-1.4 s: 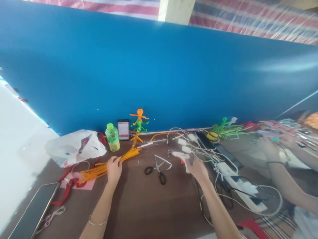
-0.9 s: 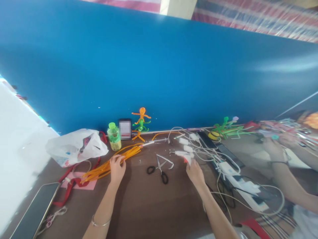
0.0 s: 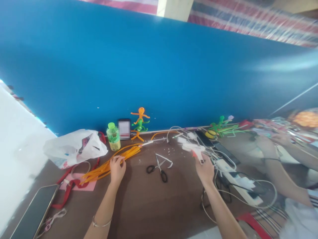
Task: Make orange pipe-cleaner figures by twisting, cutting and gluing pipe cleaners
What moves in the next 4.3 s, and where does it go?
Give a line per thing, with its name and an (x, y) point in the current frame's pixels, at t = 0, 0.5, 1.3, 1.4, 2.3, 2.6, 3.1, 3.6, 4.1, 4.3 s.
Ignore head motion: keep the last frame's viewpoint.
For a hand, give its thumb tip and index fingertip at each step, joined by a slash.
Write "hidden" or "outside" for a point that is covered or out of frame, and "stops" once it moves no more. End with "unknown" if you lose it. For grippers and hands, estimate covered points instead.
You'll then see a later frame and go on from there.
white hot glue gun: (196, 149) (195, 153) (194, 158) (196, 158) (191, 171) (189, 175) (189, 172) (188, 177) stops
black-handled scissors: (158, 167) (158, 167) (158, 167) (158, 167) (158, 167) (158, 167) (158, 167) (150, 169) (141, 171) (139, 169)
bent white pipe cleaner piece: (166, 159) (166, 159) (166, 159) (166, 159) (166, 159) (166, 159) (166, 159) (162, 158) (170, 166) (170, 157)
left hand: (123, 160)/(125, 158) (123, 160)/(125, 158) (123, 160)/(125, 158) (123, 160)/(125, 158) (123, 160)/(125, 158) (123, 160)/(125, 158) (142, 167)/(144, 164) (138, 171)/(141, 171) (129, 167)/(132, 165) (128, 165)/(127, 157)
right hand: (197, 156)/(200, 153) (192, 159)/(194, 157) (194, 164)/(190, 163) (194, 164)/(194, 165) (203, 174)/(200, 171) (201, 177)/(198, 174) (189, 170)/(188, 172) (169, 160)/(165, 160) (174, 159)/(172, 160) (177, 153)/(176, 153)

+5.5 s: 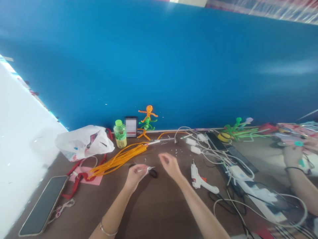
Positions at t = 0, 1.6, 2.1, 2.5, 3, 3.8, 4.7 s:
single orange pipe cleaner: (167, 133) (167, 133) (171, 136) (177, 141) hidden hidden hidden
left hand: (147, 169)/(146, 166) (149, 173)/(150, 168) (131, 168)/(133, 166) (128, 172)/(124, 161) (116, 161)/(123, 153) (130, 166)/(134, 164) (129, 167)/(133, 167)

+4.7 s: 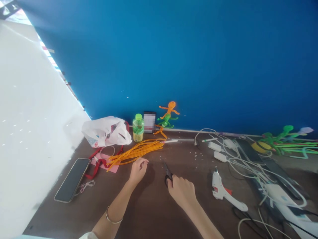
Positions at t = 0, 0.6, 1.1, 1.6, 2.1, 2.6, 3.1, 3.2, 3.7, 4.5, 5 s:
black-handled scissors: (167, 172) (172, 173) (173, 172) (173, 163) (176, 161) (176, 159) (176, 159) (176, 159) (176, 159) (177, 161) (177, 170)
left hand: (145, 162)/(149, 163) (144, 161)/(148, 162) (140, 159)/(143, 159) (139, 159)/(142, 159) (141, 160)/(144, 160) (141, 160)/(145, 160) (140, 160)/(144, 160) (140, 160)/(144, 160) (146, 161)/(148, 159) (122, 168)/(129, 172) (146, 155)/(148, 158)
right hand: (171, 179)/(173, 184) (176, 177)/(179, 181) (176, 177)/(177, 180) (173, 169)/(174, 172) (180, 160)/(180, 162) (162, 155)/(160, 158) (166, 159)/(161, 156) (165, 160)/(161, 157) (166, 158)/(164, 159) (180, 165)/(181, 161) (180, 174)/(183, 174)

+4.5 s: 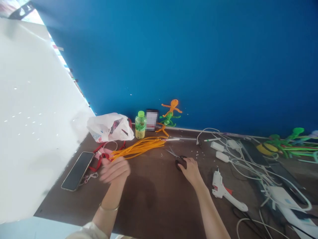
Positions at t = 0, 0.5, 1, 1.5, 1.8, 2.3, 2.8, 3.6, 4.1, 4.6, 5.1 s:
black-handled scissors: (178, 158) (177, 166) (174, 170) (170, 170) (172, 157) (179, 164) (181, 164) (182, 166) stops
left hand: (124, 162)/(131, 166) (147, 151)/(149, 154) (147, 154)/(149, 156) (149, 154)/(150, 156) (146, 153)/(147, 155) (163, 155)/(163, 156) (161, 155)/(162, 157) (157, 154)/(161, 155) (164, 154)/(162, 154) (161, 145)/(160, 147) (161, 156)/(162, 156)
right hand: (181, 163)/(182, 159) (180, 171)/(183, 171) (178, 174)/(181, 175) (172, 174)/(175, 178) (172, 163)/(175, 166) (179, 169)/(183, 172) (180, 170)/(183, 174) stops

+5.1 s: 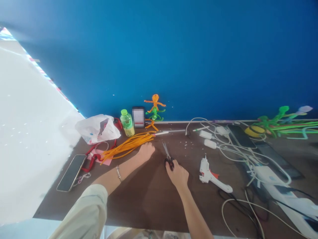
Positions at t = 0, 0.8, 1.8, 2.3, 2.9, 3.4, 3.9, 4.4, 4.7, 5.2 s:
black-handled scissors: (168, 157) (181, 158) (185, 153) (185, 153) (186, 147) (189, 151) (190, 147) (190, 150) (190, 148) (186, 149)
right hand: (168, 163)/(171, 165) (177, 163)/(181, 168) (184, 157)/(188, 162) (182, 157)/(185, 162) (183, 152)/(186, 157) (185, 153)/(188, 159) (185, 149)/(188, 155) (187, 151)/(191, 158) (186, 150)/(191, 156) (182, 152)/(184, 157)

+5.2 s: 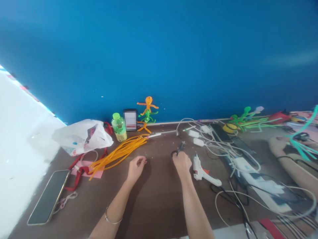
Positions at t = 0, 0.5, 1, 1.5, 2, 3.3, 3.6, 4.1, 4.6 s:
right hand: (176, 153)/(178, 157) (180, 152)/(183, 158) (181, 153)/(185, 158) (182, 152)/(185, 158) (176, 154)/(177, 159) (175, 151)/(176, 155) (176, 150)/(178, 154) (178, 151)/(179, 156) (182, 156)/(184, 162)

